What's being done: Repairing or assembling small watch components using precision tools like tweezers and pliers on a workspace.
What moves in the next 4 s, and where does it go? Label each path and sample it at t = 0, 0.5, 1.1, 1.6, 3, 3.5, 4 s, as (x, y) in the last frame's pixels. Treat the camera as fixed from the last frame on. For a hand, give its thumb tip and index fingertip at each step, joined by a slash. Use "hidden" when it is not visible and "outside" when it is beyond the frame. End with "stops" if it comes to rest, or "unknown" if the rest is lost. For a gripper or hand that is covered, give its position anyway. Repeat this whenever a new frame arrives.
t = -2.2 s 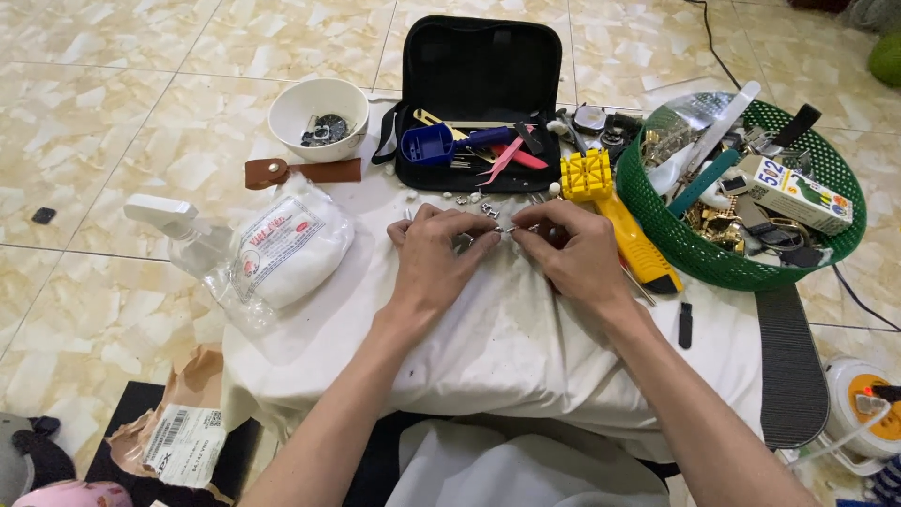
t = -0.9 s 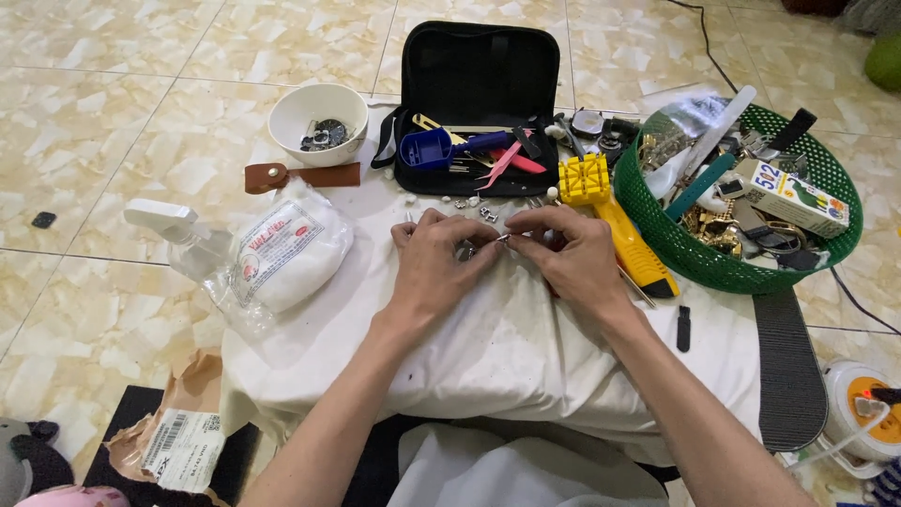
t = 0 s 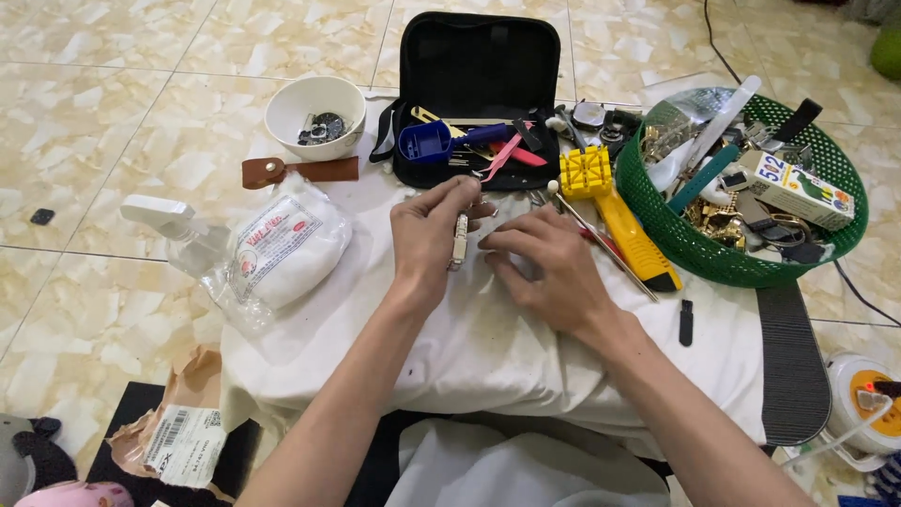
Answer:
silver metal watch band: (459, 241) (435, 227) (445, 217) (461, 233) (481, 246) (477, 257) (476, 257)
left hand: (478, 187)/(480, 182) (431, 175)/(431, 174) (412, 174)/(415, 170) (440, 185)/(431, 176) (480, 216)/(482, 202) (451, 214)/(457, 205) (458, 213)/(461, 203)
right hand: (493, 253)/(481, 246) (476, 288)/(465, 268) (473, 284)/(473, 243) (492, 255)/(490, 228) (512, 224)/(507, 218) (507, 243)/(498, 229) (571, 222)/(581, 209)

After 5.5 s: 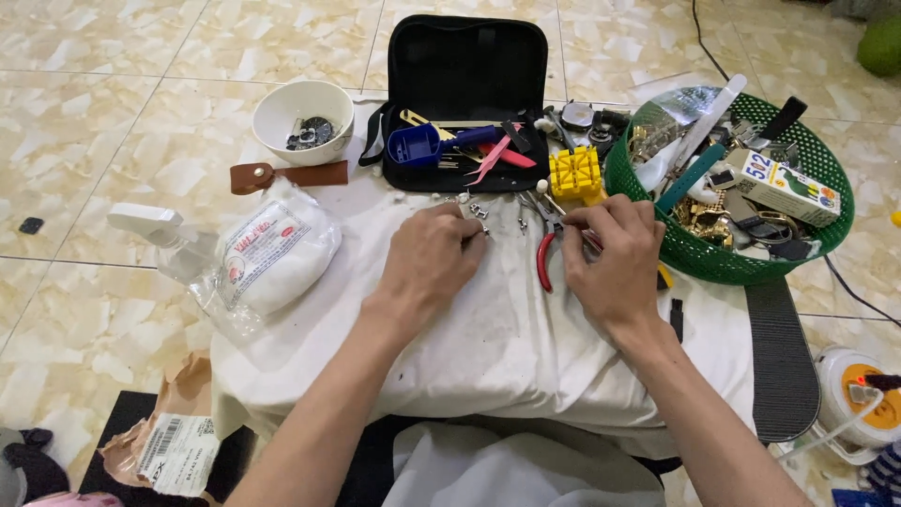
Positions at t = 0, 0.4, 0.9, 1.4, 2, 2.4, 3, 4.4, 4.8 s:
silver metal watch band: (466, 241) (464, 246) (461, 246) (459, 242) (457, 252) (445, 262) (438, 261) (460, 246) (462, 247)
left hand: (478, 235)/(482, 235) (481, 236)/(484, 239) (481, 237)/(485, 237) (477, 245)/(480, 237) (477, 244)/(478, 248) (468, 250)/(471, 255) (464, 251)/(468, 249) (481, 239)/(482, 241) (480, 239)/(480, 234)
right hand: (572, 226)/(567, 220) (506, 244)/(508, 230) (495, 244)/(488, 229) (493, 240)/(490, 232) (492, 229)/(485, 221) (456, 217)/(450, 210) (453, 219)/(454, 218) (508, 235)/(494, 223) (498, 236)/(486, 224)

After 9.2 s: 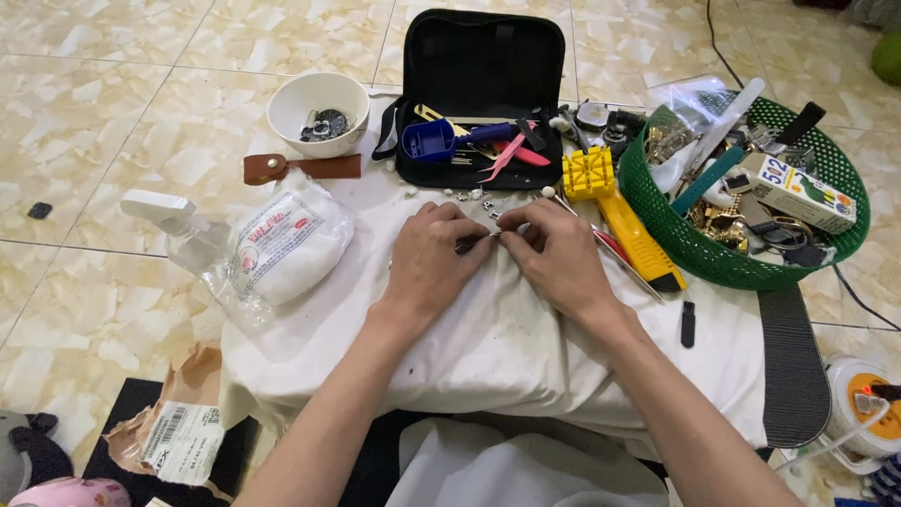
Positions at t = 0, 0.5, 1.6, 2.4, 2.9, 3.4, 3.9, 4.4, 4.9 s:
small white-tipped watchmaker's hammer: (604, 244) (604, 244) (582, 226) (564, 248) stops
right hand: (506, 240)/(500, 229) (505, 241)/(493, 234) (581, 229)/(588, 222) (548, 239)/(545, 237) (547, 237)/(544, 237) (545, 241)/(544, 240) (548, 236)/(545, 236) stops

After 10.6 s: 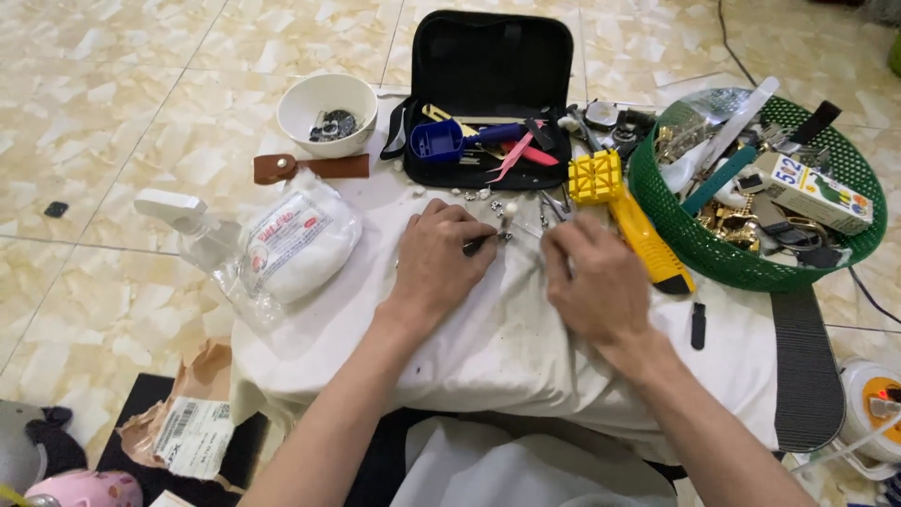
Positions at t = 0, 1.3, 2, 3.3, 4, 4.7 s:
small white-tipped watchmaker's hammer: (566, 251) (585, 236) (586, 236) (585, 235) (584, 236) (593, 234)
right hand: (544, 242)/(548, 241) (512, 230)/(508, 226) (512, 229)/(507, 233) (514, 224)/(512, 227) (538, 231)/(538, 223) (550, 213)/(545, 208)

